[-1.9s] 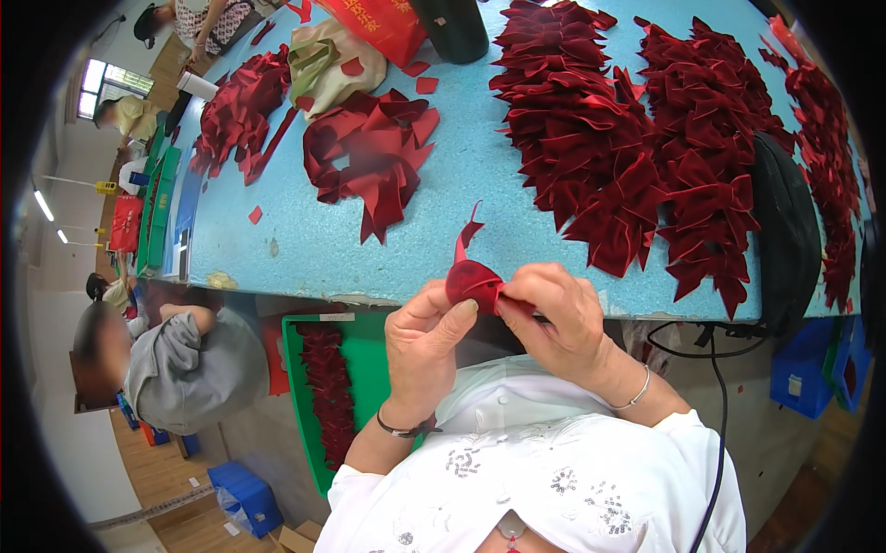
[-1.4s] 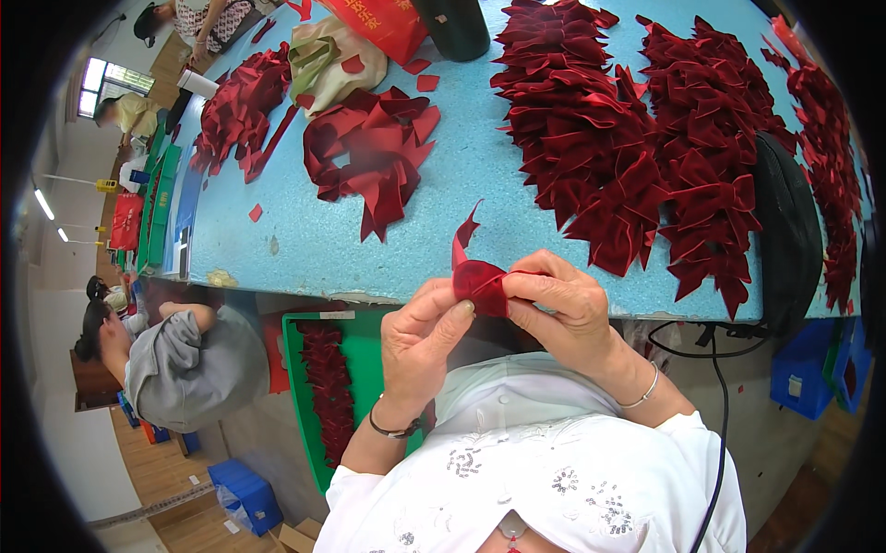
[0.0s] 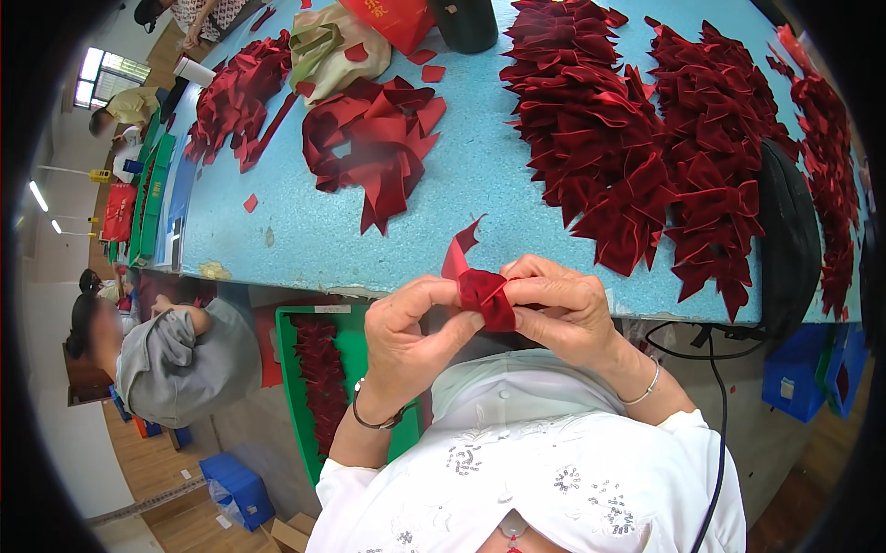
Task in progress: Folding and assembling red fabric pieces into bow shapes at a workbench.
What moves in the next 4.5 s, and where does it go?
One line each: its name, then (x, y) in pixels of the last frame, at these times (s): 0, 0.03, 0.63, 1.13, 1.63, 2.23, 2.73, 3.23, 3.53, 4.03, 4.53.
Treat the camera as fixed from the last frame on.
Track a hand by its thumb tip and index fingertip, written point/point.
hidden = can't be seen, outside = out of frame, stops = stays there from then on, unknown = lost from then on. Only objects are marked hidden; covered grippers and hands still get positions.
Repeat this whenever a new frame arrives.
red velvet ribbon bow: (485, 294) (485, 295) (487, 296) (496, 296) (488, 296) (488, 299) (479, 296) (498, 308) (488, 295) (491, 295) (495, 297)
left hand: (480, 320)/(469, 301) (481, 319)/(469, 300) (484, 320)/(476, 300) (477, 323)/(466, 303) (495, 336)/(482, 310) (488, 338)/(474, 315) (480, 329)/(459, 318) (485, 330)/(472, 316) (480, 320)/(461, 312) (483, 323)/(469, 311) (480, 313)/(465, 303)
right hand: (503, 329)/(497, 301) (503, 330)/(497, 301) (504, 327)/(500, 304) (513, 312)/(509, 305) (504, 317)/(508, 306) (517, 321)/(520, 317) (506, 328)/(503, 311) (533, 340)/(528, 325) (514, 329)/(509, 316) (527, 331)/(518, 317) (516, 329)/(514, 311)

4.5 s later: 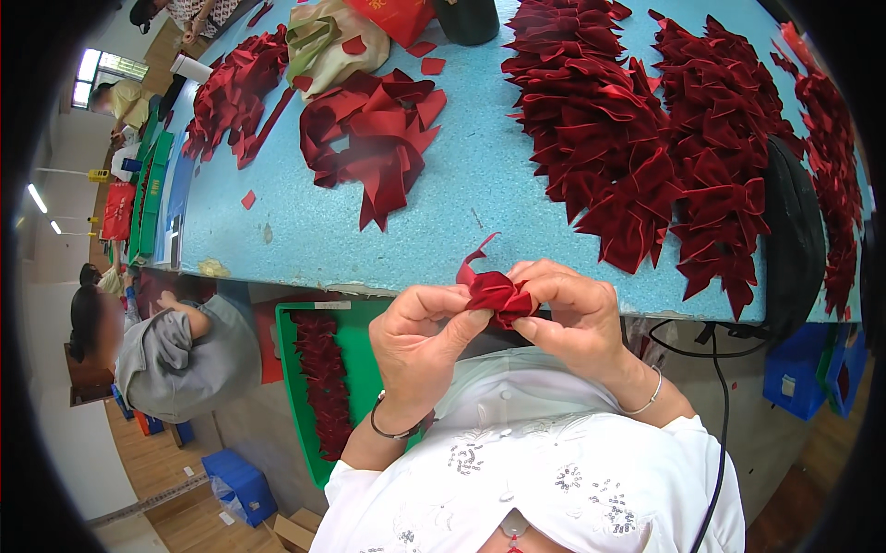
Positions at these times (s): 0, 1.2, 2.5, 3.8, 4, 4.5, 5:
left hand: (481, 312)/(466, 302) (484, 305)/(467, 303) (477, 308)/(462, 303) (497, 305)/(484, 278) (504, 314)/(495, 277) (493, 304)/(485, 284) (497, 304)/(497, 291)
right hand: (519, 328)/(516, 311) (525, 301)/(528, 296) (526, 319)/(534, 300) (528, 303)/(532, 290) (533, 305)/(535, 298) (534, 296)/(537, 281) (537, 291)/(543, 286)

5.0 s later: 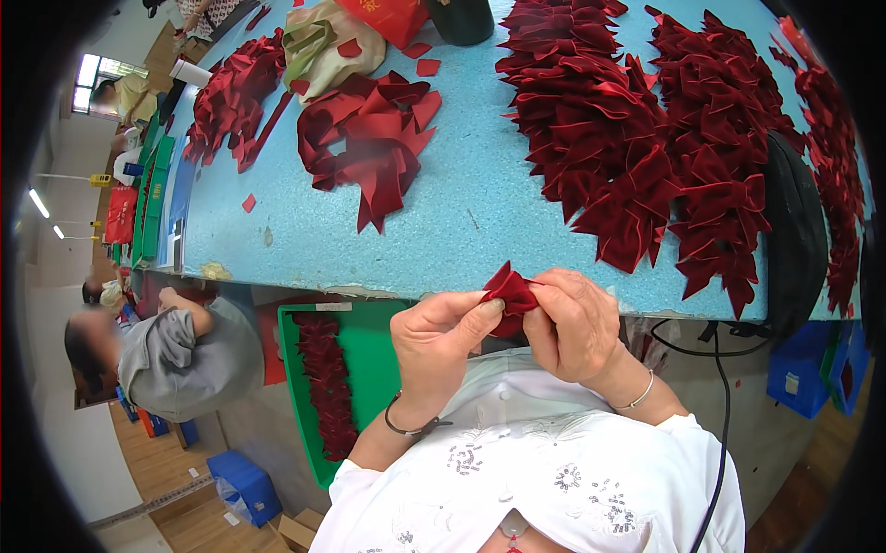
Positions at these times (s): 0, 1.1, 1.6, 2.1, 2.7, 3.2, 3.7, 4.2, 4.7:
red velvet ribbon bow: (508, 294) (511, 286) (501, 279) (510, 292) (506, 293) (506, 287) (519, 290) (553, 264) (530, 280)
left hand: (492, 305)/(492, 292) (495, 307)/(489, 289) (494, 310)/(479, 271) (498, 310)/(492, 279) (500, 302)/(494, 278) (490, 302)/(483, 283) (502, 306)/(495, 290) (473, 297)/(456, 268) (502, 297)/(481, 247)
right hand: (532, 292)/(537, 288) (524, 293)/(529, 276) (528, 282)/(531, 264) (521, 295)/(527, 279) (519, 300)/(529, 281) (531, 288)/(538, 272) (529, 289)/(540, 282) (569, 246)/(544, 259) (536, 265)/(522, 286)

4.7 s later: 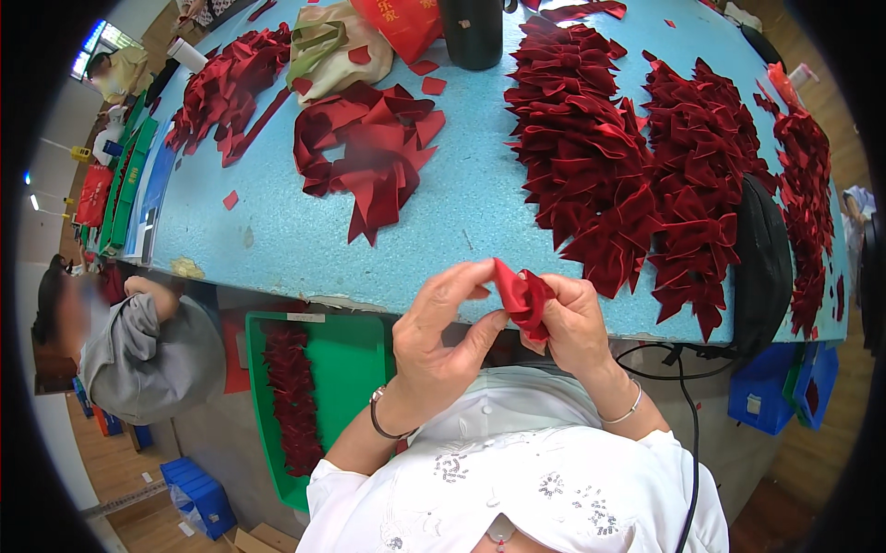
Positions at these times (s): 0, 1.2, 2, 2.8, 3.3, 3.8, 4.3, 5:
red velvet ribbon bow: (527, 300) (501, 327) (502, 324) (496, 324) (499, 319) stops
left hand: (500, 314)/(489, 266) (430, 307)/(444, 306) (462, 343)/(462, 320) (454, 340)/(458, 325) (469, 340)/(467, 309) (472, 337)/(469, 314) (466, 328)/(464, 309) (480, 333)/(474, 307)
right hand: (531, 287)/(516, 305) (519, 319)/(530, 328) (521, 310)/(516, 323) (520, 315)/(525, 321) (526, 314)/(530, 316) (524, 316)/(526, 318) (522, 309)/(525, 309) (518, 313)/(521, 316)

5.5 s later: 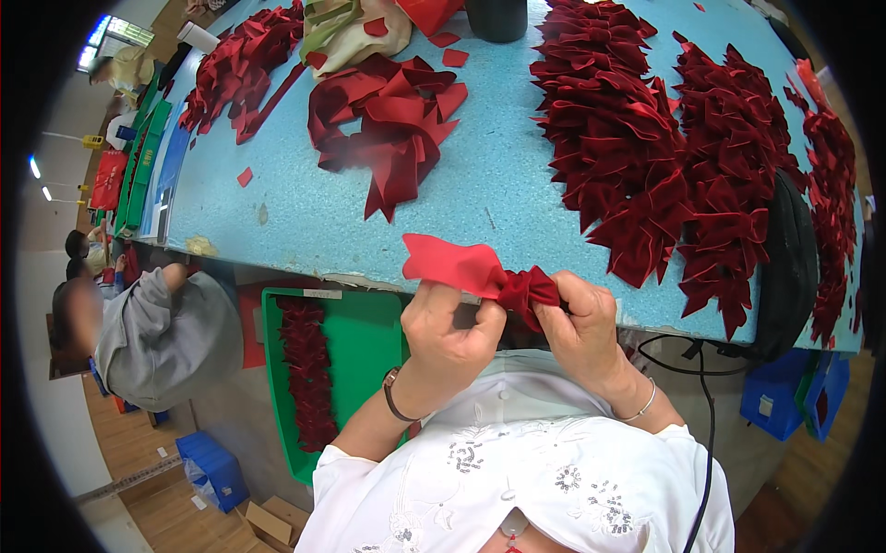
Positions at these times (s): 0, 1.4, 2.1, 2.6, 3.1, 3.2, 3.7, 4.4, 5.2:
red velvet ribbon bow: (515, 289) (518, 279) (533, 288) (535, 295) (531, 294) (533, 298) (543, 299) (552, 295) (548, 293)
left hand: (481, 294)/(486, 266) (484, 277)/(492, 259) (505, 311)/(483, 260) (506, 311)/(508, 280) (478, 275)/(489, 280) (480, 280)/(497, 289) (513, 306)/(519, 295) (492, 308)/(512, 285) (539, 315)/(535, 268)
right hand: (540, 297)/(541, 299) (541, 286)/(556, 288) (554, 272)/(571, 278) (555, 280)/(571, 285) (567, 274)/(576, 285) (568, 276)/(578, 287) (569, 267)/(578, 288) (578, 255)/(574, 282) (561, 269)/(569, 283)

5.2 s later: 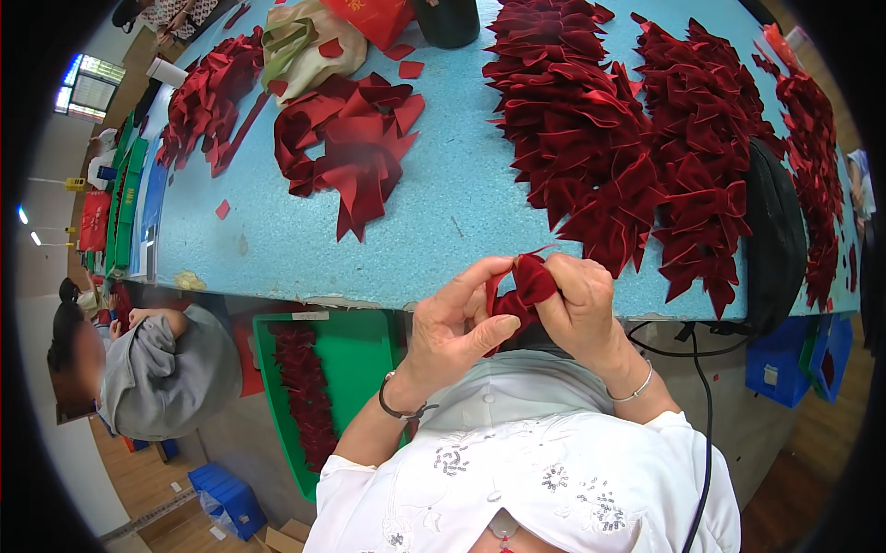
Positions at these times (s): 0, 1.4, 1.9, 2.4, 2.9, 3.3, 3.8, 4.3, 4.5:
red velvet ribbon bow: (521, 294) (510, 300) (507, 288) (519, 303) (520, 297) (523, 285) (515, 281) stops
left hand: (513, 318)/(505, 271) (494, 345)/(459, 297) (478, 312)/(440, 283) (478, 327)/(462, 297) (475, 294)/(452, 246) (471, 292)/(455, 246) (487, 291)/(451, 256) (487, 278)/(460, 264) (492, 279)/(470, 254)
right hand: (531, 269)/(541, 282) (540, 245)/(540, 286) (545, 238)/(537, 284) (555, 251)/(551, 286) (551, 259)/(548, 294) (557, 245)/(548, 287) (553, 252)/(543, 292) unknown

